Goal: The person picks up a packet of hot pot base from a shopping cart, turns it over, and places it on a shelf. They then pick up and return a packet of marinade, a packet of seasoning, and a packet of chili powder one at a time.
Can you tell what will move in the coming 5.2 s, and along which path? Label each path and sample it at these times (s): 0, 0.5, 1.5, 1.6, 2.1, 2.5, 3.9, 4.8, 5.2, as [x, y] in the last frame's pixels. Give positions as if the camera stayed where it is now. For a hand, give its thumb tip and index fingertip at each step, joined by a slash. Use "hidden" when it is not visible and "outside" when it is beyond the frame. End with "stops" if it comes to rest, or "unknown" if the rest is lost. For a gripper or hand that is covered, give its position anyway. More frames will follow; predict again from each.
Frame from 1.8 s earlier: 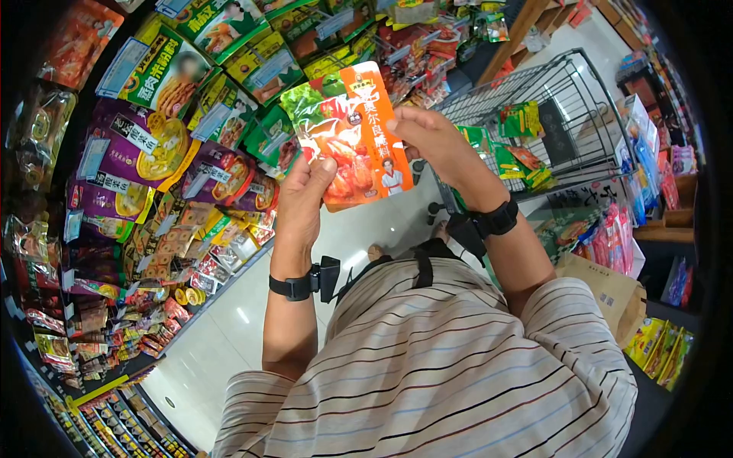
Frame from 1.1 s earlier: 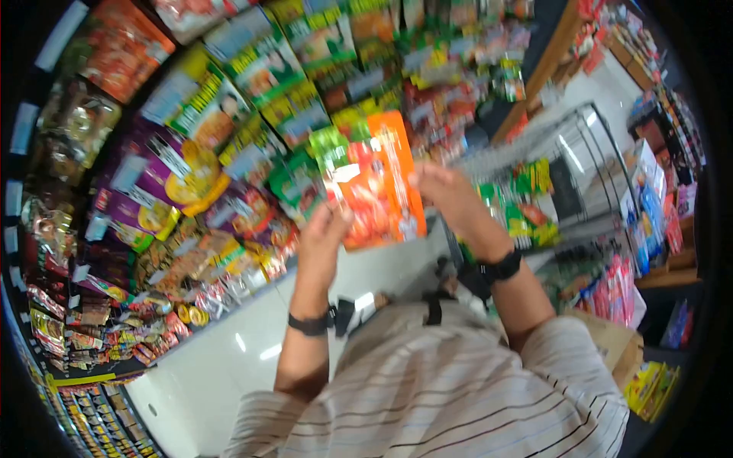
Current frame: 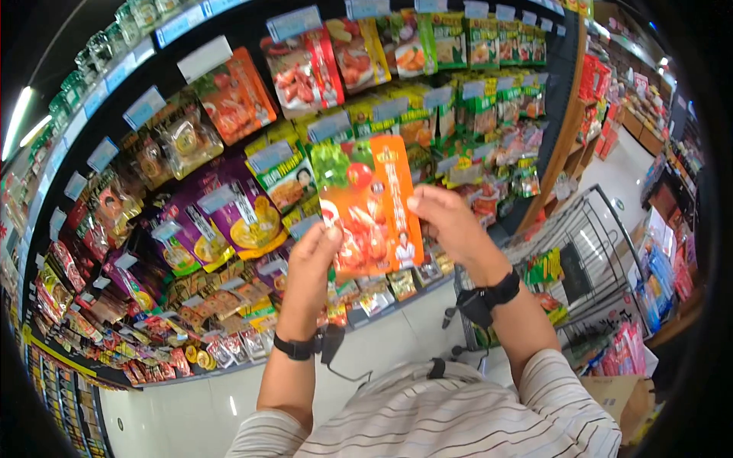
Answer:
orange marinade packet: [368, 207] [378, 206] [314, 214] [306, 208] [270, 199] [230, 185] [236, 144] [213, 185] [189, 178]
left hand: [335, 228]/[348, 227] [345, 225]/[358, 218] [283, 231]/[298, 217] [281, 230]/[294, 215] [254, 223]/[264, 203] [216, 207]/[224, 190] [219, 163]/[225, 152] [236, 180]/[275, 172] [207, 173]/[244, 168]
right hand: [412, 200]/[403, 207] [424, 199]/[412, 203] [352, 199]/[342, 202] [346, 196]/[337, 200] [307, 180]/[302, 186] [280, 154]/[271, 158] [251, 98]/[253, 109] [271, 110]/[262, 119] [235, 112]/[233, 118]

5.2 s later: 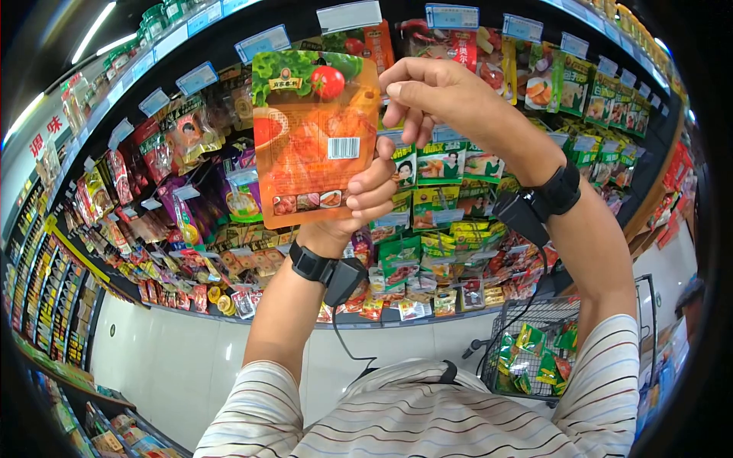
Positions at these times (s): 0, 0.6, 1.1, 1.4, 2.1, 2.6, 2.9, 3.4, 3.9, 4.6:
orange marinade packet: [315, 137] [303, 117] [284, 116] [328, 106] [354, 94] [360, 69] [362, 67] [361, 69] [365, 73] [369, 89]
left hand: [338, 140]/[386, 150] [309, 120]/[345, 130] [295, 119]/[326, 126] [315, 118]/[334, 130] [314, 92]/[324, 95] [319, 69]/[328, 69] [321, 67]/[331, 69] [321, 69]/[332, 69] [330, 73]/[338, 78] [420, 267]/[421, 267]
right hand: [397, 87]/[383, 91] [390, 64]/[383, 69] [381, 33]/[371, 33] [389, 29]/[376, 33] [388, 10]/[372, 13] [390, 3]/[373, 1] [387, 6]/[372, 4] [368, 2]/outside [369, 8]/outside [453, 261]/[444, 262]

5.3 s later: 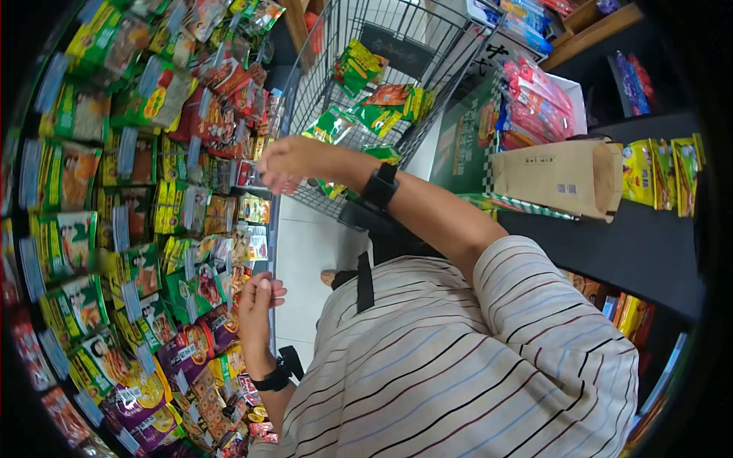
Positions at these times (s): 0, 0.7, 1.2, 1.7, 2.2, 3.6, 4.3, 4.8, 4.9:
green and yellow pepper salt packet: [330, 127] [330, 127] [330, 127] [330, 127] [326, 130] [333, 158] [309, 126] [284, 314] [278, 322]
left hand: [263, 280]/[270, 275] [319, 206]/[323, 214] [317, 203]/[324, 216] [320, 207]/[325, 218] [325, 218]/[331, 226] [314, 234]/[320, 237] [294, 285]/[304, 283] [262, 342]/[277, 315] [273, 346]/[277, 329]
right hand: [266, 167]/[264, 172] [354, 61]/[352, 66] [367, 70]/[370, 73] [354, 84]/[356, 89] [338, 114]/[344, 120] [346, 141]/[352, 143] [313, 115]/[317, 118] [320, 348]/[310, 344] [320, 357]/[309, 355]

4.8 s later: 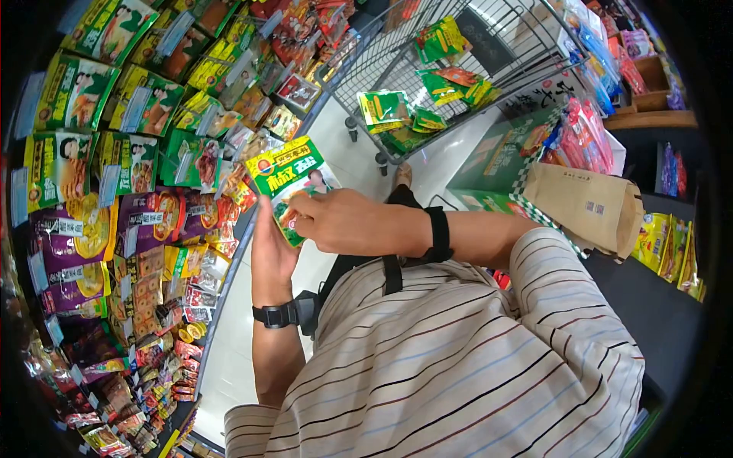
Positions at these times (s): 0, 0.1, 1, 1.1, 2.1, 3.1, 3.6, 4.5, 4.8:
green and yellow pepper salt packet: [293, 185] [279, 197] [220, 263] [223, 266] [232, 252] [307, 167] [306, 165] [307, 158] [287, 166]
left hand: [258, 194]/[288, 178] [265, 212]/[278, 197] [220, 263]/[231, 246] [221, 268]/[233, 249] [242, 259]/[249, 243] [310, 193]/[313, 185] [309, 193]/[311, 185] [308, 185]/[310, 178] [287, 191]/[293, 184]
right hand: [319, 235]/[310, 225] [313, 247]/[302, 238] [264, 239]/[272, 228] [262, 246]/[275, 244] [263, 235]/[268, 234] [336, 156]/[331, 161] [333, 152]/[332, 160] [333, 143]/[335, 152] [317, 149]/[318, 158]

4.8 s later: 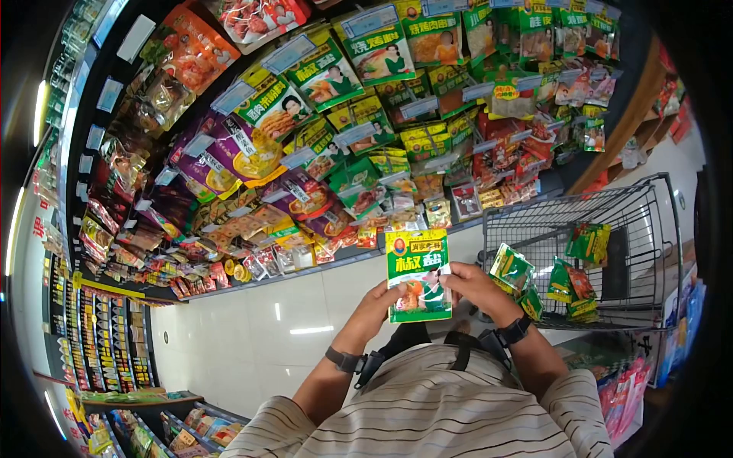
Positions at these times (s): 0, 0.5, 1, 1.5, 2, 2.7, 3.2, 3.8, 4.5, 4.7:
green and yellow pepper salt packet: [418, 275] [372, 200] [349, 185] [330, 197] [317, 200] [307, 202] [340, 185] [352, 123] [358, 82] [359, 83]
left hand: [404, 286]/[411, 283] [339, 215]/[350, 206] [302, 195]/[313, 187] [286, 201]/[317, 190] [269, 204]/[304, 194] [255, 209]/[284, 197] [271, 190]/[279, 187] [272, 132]/[283, 124] [282, 89]/[292, 85] [288, 88]/[296, 84]
right hand: [442, 279]/[438, 283] [380, 207]/[381, 210] [331, 196]/[335, 197] [292, 246]/[288, 214] [292, 234]/[290, 223] [301, 102]/[308, 99] [284, 54]/[317, 40] [282, 25]/[290, 25] [283, 29]/[287, 35] [282, 31]/[287, 36]

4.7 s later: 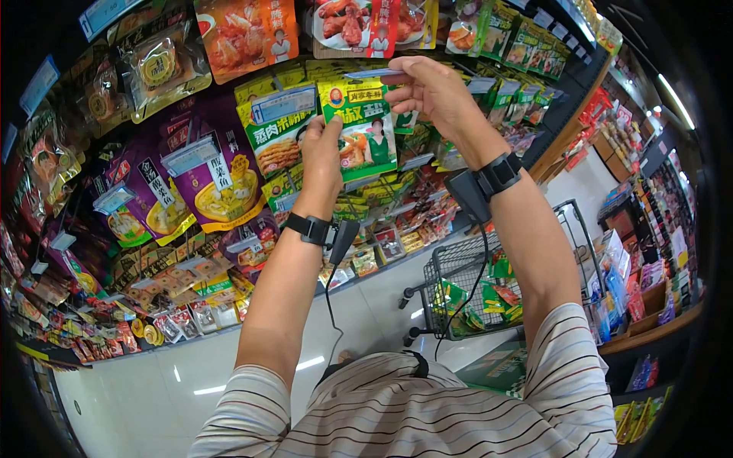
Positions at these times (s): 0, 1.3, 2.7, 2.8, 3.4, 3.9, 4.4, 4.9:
green and yellow pepper salt packet: [359, 128] [335, 93] stops
green and yellow seasoning packet: [456, 295] [456, 295] [456, 295] [456, 295] [461, 290] [470, 288] stops
left hand: [338, 116]/[340, 114] [371, 245]/[371, 239] [466, 295]/[461, 302] [468, 295]/[463, 303] [472, 295]/[467, 302] [480, 290]/[474, 297] [482, 287]/[474, 296] [485, 286]/[476, 296]
right hand: [408, 62]/[392, 66] [410, 271]/[402, 275] [481, 299]/[480, 304] [480, 303]/[479, 306] [473, 310]/[470, 310] [495, 306]/[494, 308] [509, 304]/[513, 311] [503, 306]/[503, 309]

